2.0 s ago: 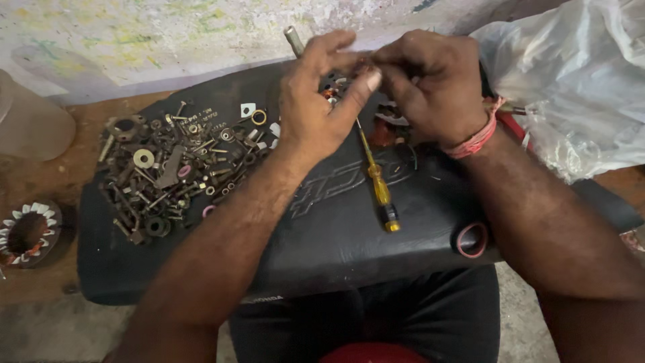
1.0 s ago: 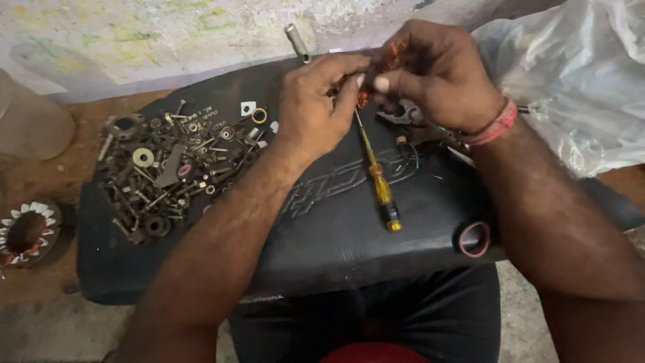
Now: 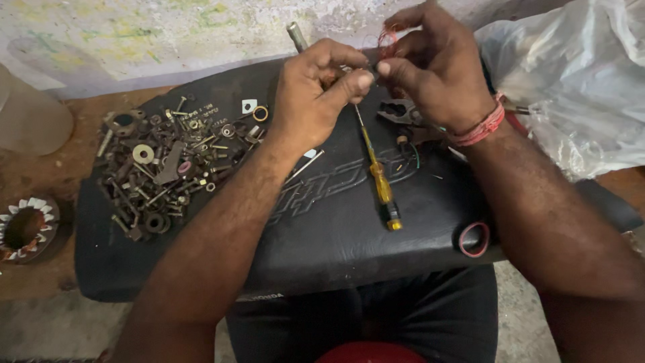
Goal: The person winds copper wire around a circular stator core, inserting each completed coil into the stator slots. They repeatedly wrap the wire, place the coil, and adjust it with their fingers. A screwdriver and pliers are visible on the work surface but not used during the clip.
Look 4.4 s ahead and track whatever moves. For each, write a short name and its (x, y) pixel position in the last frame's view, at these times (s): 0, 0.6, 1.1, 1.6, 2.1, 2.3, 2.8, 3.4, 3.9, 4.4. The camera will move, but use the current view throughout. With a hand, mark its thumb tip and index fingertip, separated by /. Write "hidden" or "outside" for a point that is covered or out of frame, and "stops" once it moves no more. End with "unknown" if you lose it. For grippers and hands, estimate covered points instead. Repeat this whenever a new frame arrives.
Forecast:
bundle of copper wire: (389, 42) (359, 67) (380, 70) (384, 81) (362, 63) (359, 67) (387, 63) (383, 70) (359, 66) (347, 71)
left hand: (366, 77)/(364, 64) (362, 78)/(357, 32) (381, 93)/(367, 29) (403, 121)/(380, 41) (359, 74)/(361, 48) (352, 79)/(360, 46) (381, 97)/(379, 31) (393, 98)/(373, 25) (351, 74)/(366, 46) (363, 76)/(340, 2)
right hand: (391, 68)/(395, 40) (372, 92)/(368, 57) (389, 62)/(378, 67) (392, 48)/(382, 57) (386, 64)/(374, 64) (379, 77)/(378, 30) (379, 67)/(380, 51) (386, 60)/(388, 29) (371, 83)/outside (365, 86)/(358, 41)

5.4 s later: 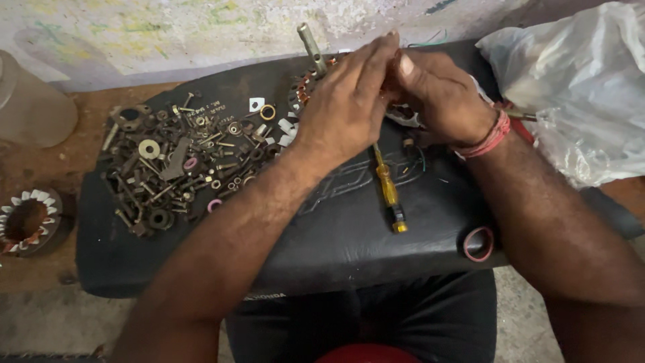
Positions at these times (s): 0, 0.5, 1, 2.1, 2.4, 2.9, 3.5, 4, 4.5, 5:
bundle of copper wire: (391, 86) (369, 82) (381, 76) (340, 59) (363, 62) (380, 68) (380, 64) (392, 66) (407, 57) (412, 56)
left hand: (388, 94)/(393, 33) (374, 88)/(375, 58) (371, 80)/(384, 21) (368, 55)/(361, 46) (372, 66)/(373, 60) (383, 84)/(362, 34) (375, 73)/(375, 45) (374, 81)/(379, 69) (386, 79)/(380, 71) (354, 85)/(368, 44)
right hand: (405, 60)/(374, 76) (372, 114)/(374, 48) (372, 87)/(377, 56) (371, 113)/(369, 51) (367, 94)/(372, 22) (393, 79)/(393, 65) (381, 82)/(379, 47) (383, 74)/(371, 47) (393, 65)/(381, 56) (391, 63)/(380, 47)

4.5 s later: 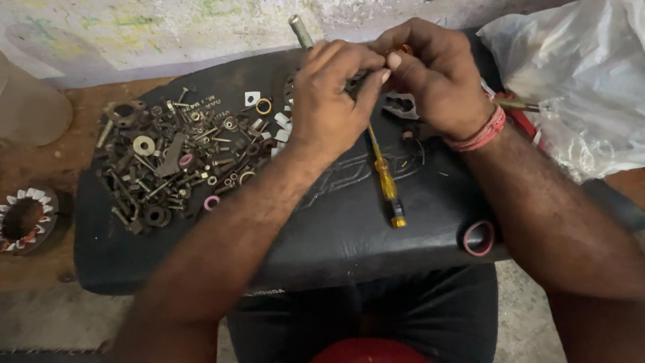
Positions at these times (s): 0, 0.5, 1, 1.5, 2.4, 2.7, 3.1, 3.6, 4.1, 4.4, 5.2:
bundle of copper wire: (403, 50) (408, 49) hidden hidden (405, 78) (409, 80) hidden hidden hidden hidden hidden
left hand: (382, 74)/(375, 65) (349, 80)/(363, 38) (313, 41)/(308, 2) (315, 42)/(310, 4) (317, 45)/(313, 3) stops
right hand: (389, 59)/(376, 49) (387, 57)/(375, 41) (427, 12)/(407, 47) (397, 44)/(414, 52) (423, 29)/(420, 16) (424, 19)/(419, 52) (376, 90)/(405, 77) (379, 86)/(385, 84) (370, 101)/(383, 84) (366, 120)/(371, 108) (375, 111)/(379, 92)

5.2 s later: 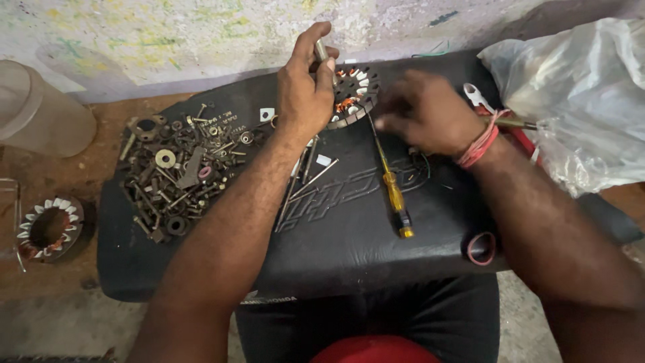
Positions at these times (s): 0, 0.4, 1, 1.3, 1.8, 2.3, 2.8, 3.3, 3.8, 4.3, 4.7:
bundle of copper wire: hidden hidden (358, 130) (359, 131) (400, 138) (396, 144) (396, 139) (396, 133) (396, 135) (397, 138) (394, 131)
right hand: (380, 127)/(384, 109) (380, 136)/(386, 129) (377, 128)/(383, 106) (373, 135)/(375, 126) (388, 92)/(400, 95) (383, 110)/(393, 114) (380, 119)/(388, 105) (395, 102)/(399, 112) (373, 137)/(378, 118) (397, 81)/(382, 75) (385, 93)/(388, 92)

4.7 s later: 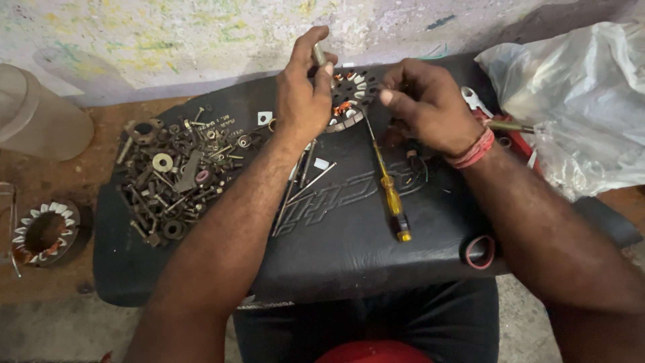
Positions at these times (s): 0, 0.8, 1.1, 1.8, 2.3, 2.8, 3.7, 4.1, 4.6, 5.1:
bundle of copper wire: (393, 134) (398, 125) (400, 121) (398, 112) (396, 114) (393, 116) (395, 130) (396, 136) stops
right hand: (384, 96)/(388, 95) (371, 144)/(379, 139) (398, 90)/(388, 96) (406, 60)/(402, 80) (370, 147)/(376, 134) (404, 66)/(404, 80) (375, 132)/(379, 128) (404, 82)/(396, 87) (392, 117)/(398, 112) (393, 108)/(398, 106)

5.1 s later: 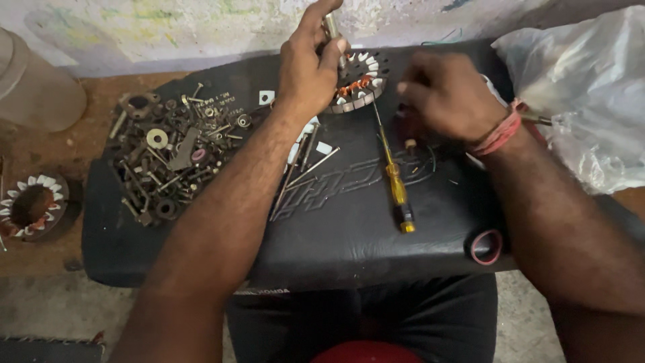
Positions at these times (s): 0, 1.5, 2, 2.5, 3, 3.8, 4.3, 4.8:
right hand: (406, 89)/(411, 88) (402, 95)/(411, 88) (397, 98)/(407, 102) (407, 80)/(413, 75) (401, 83)/(407, 93) (392, 131)/(396, 131) (400, 108)/(403, 83) (405, 75)/(404, 90)

